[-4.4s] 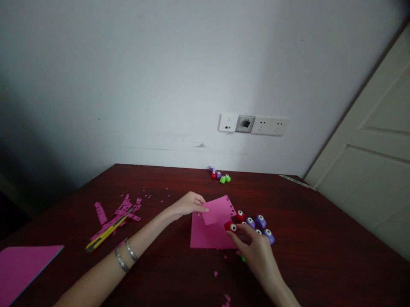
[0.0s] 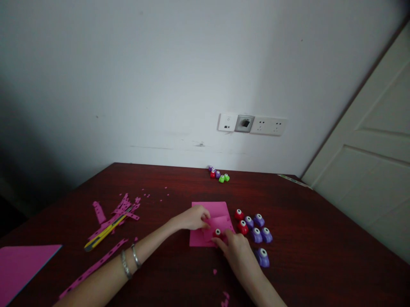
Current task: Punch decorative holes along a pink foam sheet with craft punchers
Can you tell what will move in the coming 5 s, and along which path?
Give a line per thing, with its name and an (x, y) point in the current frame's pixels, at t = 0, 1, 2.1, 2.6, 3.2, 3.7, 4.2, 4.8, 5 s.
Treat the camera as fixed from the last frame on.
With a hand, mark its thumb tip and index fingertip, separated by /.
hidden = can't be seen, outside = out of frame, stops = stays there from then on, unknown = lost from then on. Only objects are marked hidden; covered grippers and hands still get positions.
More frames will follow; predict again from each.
left hand: (211, 229)/(207, 228) (214, 213)/(212, 216) (225, 232)/(214, 241) (226, 234)/(212, 240) (225, 233)/(212, 240) (225, 234)/(211, 240) (213, 227)/(204, 228) (210, 222)/(206, 219) (211, 222)/(207, 220)
right hand: (216, 237)/(223, 243) (226, 224)/(227, 230) (214, 230)/(224, 240) (215, 232)/(232, 242) (215, 232)/(232, 241) (211, 230)/(231, 242) (216, 230)/(233, 244) (217, 238)/(225, 242) (216, 240)/(221, 241)

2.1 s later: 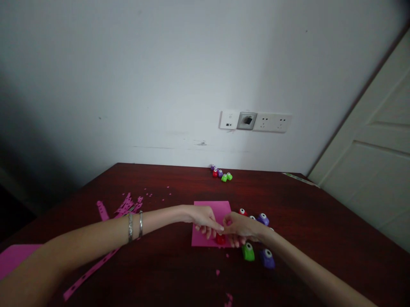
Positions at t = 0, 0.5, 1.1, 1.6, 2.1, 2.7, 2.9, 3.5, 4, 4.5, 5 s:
small pink foam sheet: (220, 229) (220, 229) (220, 229) (220, 229) (218, 226) (220, 225) (221, 225) (221, 222) (224, 214) (225, 213) (227, 208)
red craft puncher: (220, 239) (221, 239) (220, 237) (221, 237) (220, 239) (219, 236) (219, 236) (219, 234) (225, 226) (223, 225) (228, 220)
left hand: (227, 232)/(216, 241) (228, 234)/(214, 240) (227, 233)/(214, 240) (228, 234)/(213, 240) (215, 227)/(206, 228) (212, 221)/(208, 218) (213, 222)/(209, 220) (212, 214)/(209, 214) (216, 207)/(213, 208) (217, 204)/(214, 206) (219, 205)/(214, 206)
right hand: (216, 230)/(227, 240) (217, 232)/(234, 242) (217, 232)/(235, 242) (213, 230)/(234, 242) (218, 230)/(235, 244) (219, 238)/(227, 243) (218, 240)/(224, 241) (220, 238)/(223, 241) (225, 232)/(229, 236) (224, 231)/(229, 234) (228, 226)/(233, 229)

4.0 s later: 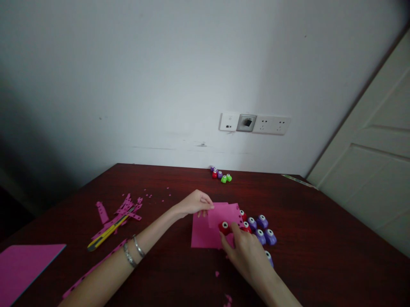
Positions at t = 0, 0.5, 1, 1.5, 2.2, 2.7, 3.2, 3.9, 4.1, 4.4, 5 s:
left hand: (215, 208)/(213, 210) (216, 205)/(214, 208) (219, 207)/(214, 207) (219, 207)/(215, 209) (220, 208)/(216, 210) (225, 212)/(222, 213) stops
right hand: (225, 233)/(229, 237) (223, 232)/(229, 236) (227, 228)/(233, 230) (227, 229)/(233, 232) (228, 229)/(232, 229) (227, 230)/(229, 230) (226, 230)/(230, 232) (228, 230)/(230, 226) stops

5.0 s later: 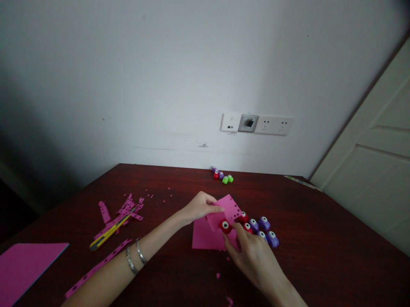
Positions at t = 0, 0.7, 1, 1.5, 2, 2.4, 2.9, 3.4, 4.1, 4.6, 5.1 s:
small pink foam sheet: (225, 211) (224, 209) (224, 209) (223, 208) (217, 205) (212, 221) (215, 224) stops
red craft puncher: (225, 226) (226, 224) (227, 223) (229, 222) (236, 218) (262, 205) (285, 226) (280, 228) stops
left hand: (225, 211)/(222, 213) (223, 208)/(221, 210) (223, 208)/(222, 210) (223, 209)/(221, 211) (217, 205)/(216, 206) (215, 220)/(211, 220) (219, 226)/(211, 221) (217, 228)/(216, 216) (212, 204)/(214, 202) (218, 180)/(215, 177) (218, 180)/(215, 177)
right hand: (227, 234)/(229, 228) (229, 233)/(230, 227) (230, 232)/(232, 226) (231, 229)/(234, 224) (237, 225)/(239, 224) (262, 211)/(264, 212) (283, 227)/(289, 235) (278, 231)/(284, 239) (285, 225)/(287, 234) (283, 221)/(287, 232) (282, 222)/(283, 231)

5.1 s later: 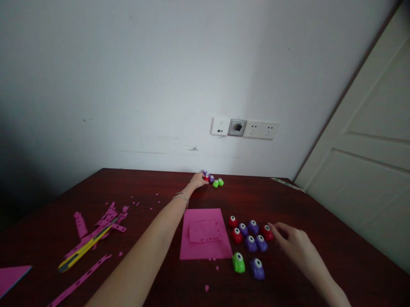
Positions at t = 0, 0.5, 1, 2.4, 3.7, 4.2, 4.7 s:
red craft puncher: (206, 178) (206, 179) (200, 184) (205, 230) (207, 252) (207, 251) (206, 248)
left hand: (209, 184)/(206, 181) (209, 183)/(206, 181) (203, 189)/(200, 185) (208, 228)/(209, 222) unknown
right hand: (271, 225)/(272, 235) (268, 226)/(269, 236) (263, 228)/(263, 237) (211, 222)/(215, 234) (212, 253)/(217, 263) (212, 252)/(215, 262) (211, 249)/(215, 259)

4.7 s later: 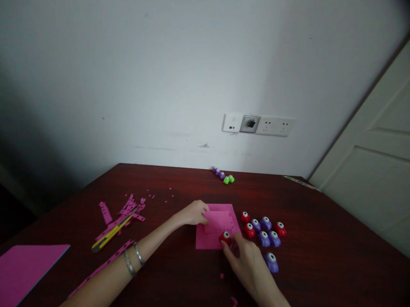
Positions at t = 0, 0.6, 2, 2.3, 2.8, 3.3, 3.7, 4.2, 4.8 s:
small pink foam sheet: (218, 222) (224, 210) (228, 216) (227, 217) (227, 217) (226, 222) (225, 229) stops
red craft puncher: (225, 238) (230, 230) (229, 232) (228, 233) (228, 232) (224, 235) (221, 237) stops
left hand: (210, 225)/(208, 221) (217, 218)/(216, 216) (222, 228)/(222, 225) (222, 229)/(220, 227) (224, 229)/(222, 227) (221, 237)/(221, 235) (216, 224)/(218, 219) (212, 221)/(217, 224) (212, 222)/(218, 224)
right hand: (226, 241)/(229, 250) (229, 234)/(233, 242) (227, 238)/(234, 246) (226, 238)/(234, 248) (227, 238)/(234, 245) (223, 241)/(230, 247) (221, 243)/(228, 248) stops

